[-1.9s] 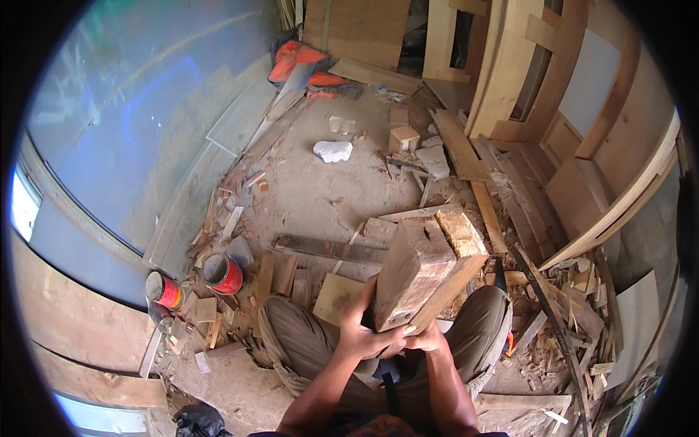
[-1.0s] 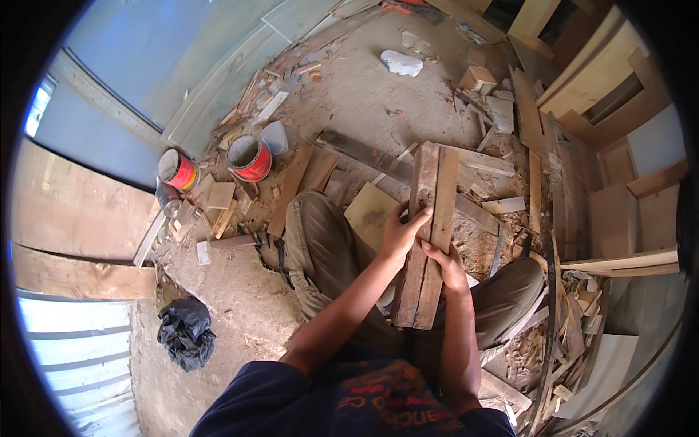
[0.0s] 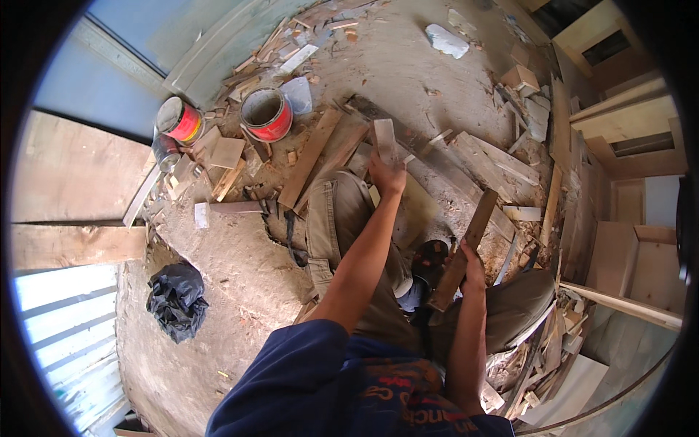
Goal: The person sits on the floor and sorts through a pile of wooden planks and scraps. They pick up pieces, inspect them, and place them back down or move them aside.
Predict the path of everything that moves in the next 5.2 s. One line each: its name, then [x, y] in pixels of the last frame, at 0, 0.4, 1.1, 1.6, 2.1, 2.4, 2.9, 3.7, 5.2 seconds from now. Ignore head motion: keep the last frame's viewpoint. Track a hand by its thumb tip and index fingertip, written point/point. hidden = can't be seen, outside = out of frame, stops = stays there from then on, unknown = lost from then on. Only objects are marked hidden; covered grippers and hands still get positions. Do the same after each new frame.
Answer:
dark brown wooden beam: [388, 169] [390, 174] [391, 176] [399, 179] [399, 179] [399, 179] [399, 179] [385, 168] [400, 185]
tan wooden beam with pale cut end: [464, 250] [468, 218] [488, 218] [489, 213] [497, 220] [487, 232] [464, 235] [468, 235] [470, 240]
left hand: [403, 162]/[378, 150] [408, 172]/[398, 169] [419, 180]/[405, 171] [494, 232]/[498, 194] [478, 216]/[474, 188] [422, 204]/[418, 191] [434, 223]/[433, 212] [411, 207]/[400, 192] [354, 174]/[332, 162]
right hand: [464, 241]/[459, 246] [466, 218]/[470, 215] [465, 221]/[477, 216] [458, 225]/[470, 209] [487, 221]/[501, 224] [497, 236]/[493, 238] [450, 251]/[452, 256] [471, 269]/[484, 269] [434, 243]/[441, 238]

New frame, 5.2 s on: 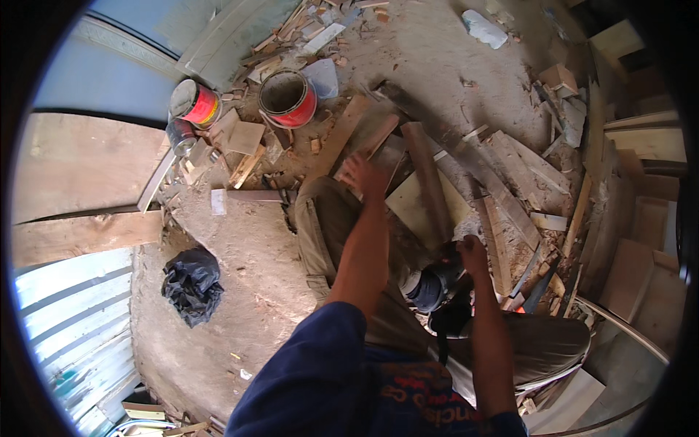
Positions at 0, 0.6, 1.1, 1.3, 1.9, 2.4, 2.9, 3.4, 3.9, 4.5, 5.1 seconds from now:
flat orange-brown plank: [336, 142] [336, 142] [344, 133] [351, 131] [376, 129] [386, 145] [374, 134] [372, 119] [400, 136] [380, 140] [414, 123]
left hand: [379, 166]/[355, 152] [387, 167]/[366, 152] [342, 147]/[323, 139] [357, 138]/[337, 133] [371, 114]/[384, 120] [378, 126]/[385, 130] [377, 129]/[365, 135] [373, 126]/[352, 114] [395, 127]/[397, 120] [360, 123]/[369, 131] [394, 179]/[372, 150]
right hand: [458, 244]/[465, 239] [461, 242]/[467, 236] [478, 243]/[484, 238] [474, 253]/[480, 248] [437, 231]/[449, 222] [446, 243]/[455, 236] [442, 238]/[452, 230] [444, 241]/[454, 232] [437, 238]/[453, 226] [437, 241]/[449, 229] [436, 243]/[446, 232]

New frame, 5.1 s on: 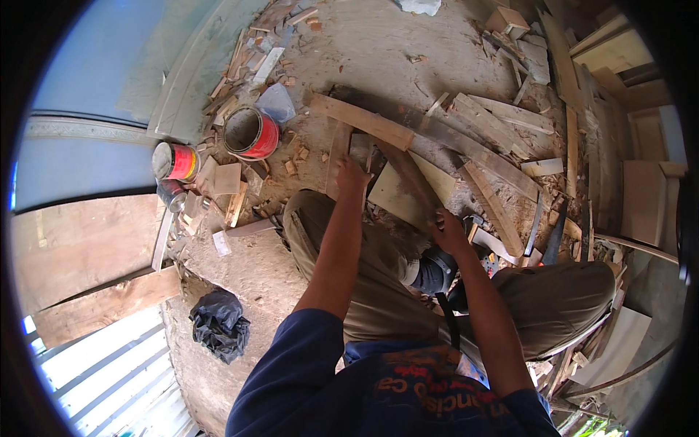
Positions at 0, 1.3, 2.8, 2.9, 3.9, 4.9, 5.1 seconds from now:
dark brown wooden beam: [410, 177] [418, 160] [408, 176] [411, 176] [472, 197] stops
thick reddish-brown wooden beam: [339, 158] [336, 166] [361, 215] [360, 212] [416, 195] [462, 155] [458, 170]
left hand: [373, 175]/[343, 155] [363, 180]/[336, 167] [329, 177]/[348, 174] [330, 177]/[348, 175] [401, 166]/[397, 176] [401, 178]/[399, 182] [397, 182]/[394, 187]
right hand: [430, 224]/[438, 211] [428, 221]/[449, 197] [426, 211]/[433, 198] [428, 210]/[435, 198] [427, 227]/[439, 208] [467, 197]/[482, 179] [477, 201]/[481, 183]

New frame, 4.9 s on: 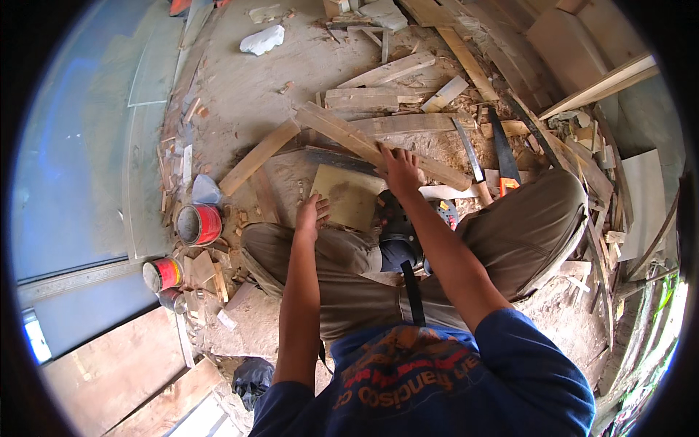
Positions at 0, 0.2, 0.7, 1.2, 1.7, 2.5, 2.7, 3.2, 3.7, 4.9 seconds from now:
dark brown wooden beam: [347, 163] [347, 163] [347, 163] [347, 163] [347, 163] [346, 172] [354, 166] [349, 170] [396, 166] [397, 169]
thick reddish-brown wooden beam: [355, 140] [364, 152] [347, 153] [301, 193] [312, 196] [320, 214] [318, 212] [312, 215] [321, 206] [330, 199]
left hand: [315, 191]/[321, 195] [314, 196]/[319, 201] [319, 190]/[324, 195] [288, 186]/[295, 172] [290, 181]/[300, 174] [296, 193]/[305, 191] [291, 192]/[303, 191] [287, 195]/[296, 192] [298, 183]/[306, 182] [300, 179]/[310, 181]
right hand: [382, 170]/[384, 146] [397, 167]/[389, 150] [370, 180]/[374, 165] [328, 209]/[333, 195] [345, 220]/[345, 205] [385, 193]/[385, 167] [387, 191]/[390, 164] [394, 175]/[394, 169] [441, 178]/[446, 173] [338, 200]/[348, 203]

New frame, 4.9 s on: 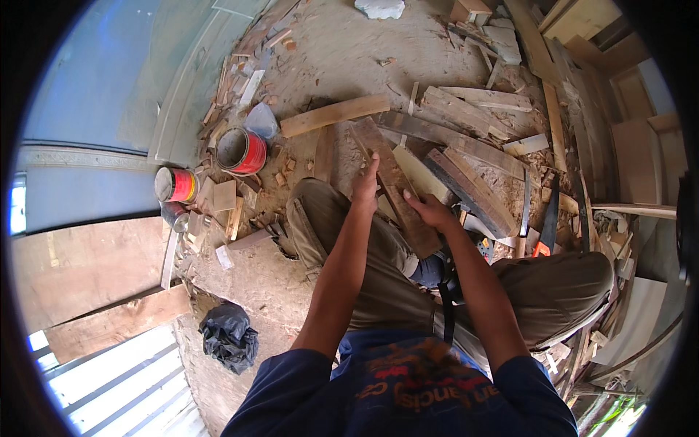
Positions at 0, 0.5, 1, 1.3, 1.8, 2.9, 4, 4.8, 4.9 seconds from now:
tan wooden beam with pale cut end: [481, 190] [482, 193] [474, 188] [468, 189] [467, 185] [458, 158] [381, 167] [360, 209] [357, 211]
thick reddish-brown wooden beam: [395, 188] [405, 209] [387, 197] [387, 195] [378, 178] [379, 144] [322, 178] [322, 231] [321, 232]
left hand: [377, 156]/[379, 161] [384, 155]/[389, 158] [367, 159]/[388, 160] [364, 158]/[385, 158] [334, 149]/[371, 130] [409, 92]/[371, 71] [302, 168]/[284, 127] [252, 202]/[268, 155] [248, 206]/[264, 158]
right hand: [407, 193]/[408, 200] [454, 185]/[467, 176] [473, 202]/[492, 195] [472, 198]/[484, 197] [466, 186]/[483, 177] [413, 185]/[416, 126] [412, 144]/[412, 115] [473, 189]/[476, 196] [469, 193]/[471, 196]

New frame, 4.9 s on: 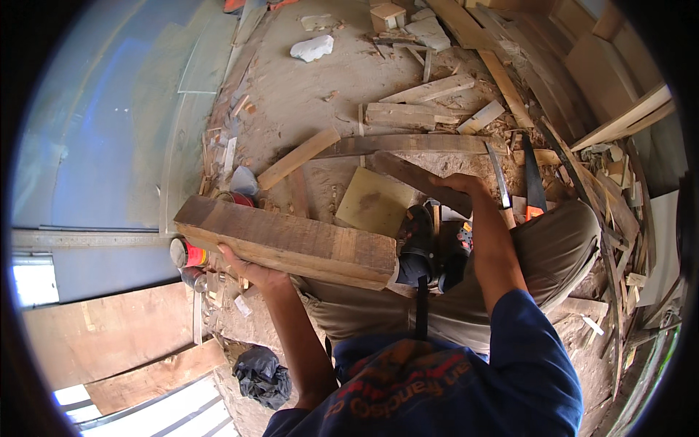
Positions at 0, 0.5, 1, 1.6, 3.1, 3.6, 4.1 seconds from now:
dark brown wooden beam: [423, 182] [369, 140] [407, 172] [430, 140] [430, 140] hidden hidden
tan wooden beam with pale cut end: [287, 232] [272, 245] [266, 255] [290, 280] [306, 254] [299, 267] [286, 274]
flat orange-brown plank: [298, 158] [298, 158] [298, 158] [297, 155] [374, 167] [382, 161] [367, 156]
thick reddish-brown wooden beam: [281, 258] [275, 269] [273, 278] [299, 306] [310, 280] [304, 291] [294, 297]
left hand: [217, 249]/[225, 214] [215, 268]/[222, 243] [219, 283]/[226, 258] [251, 314]/[260, 291] [256, 272]/[269, 253] [246, 284]/[258, 264] [240, 294]/[251, 274]
right hand: [432, 186]/[440, 188] [404, 174]/[407, 146] [424, 182]/[422, 153] [330, 150]/[317, 131] [427, 188]/[416, 201] [445, 178]/[424, 196] [387, 171]/[400, 184]

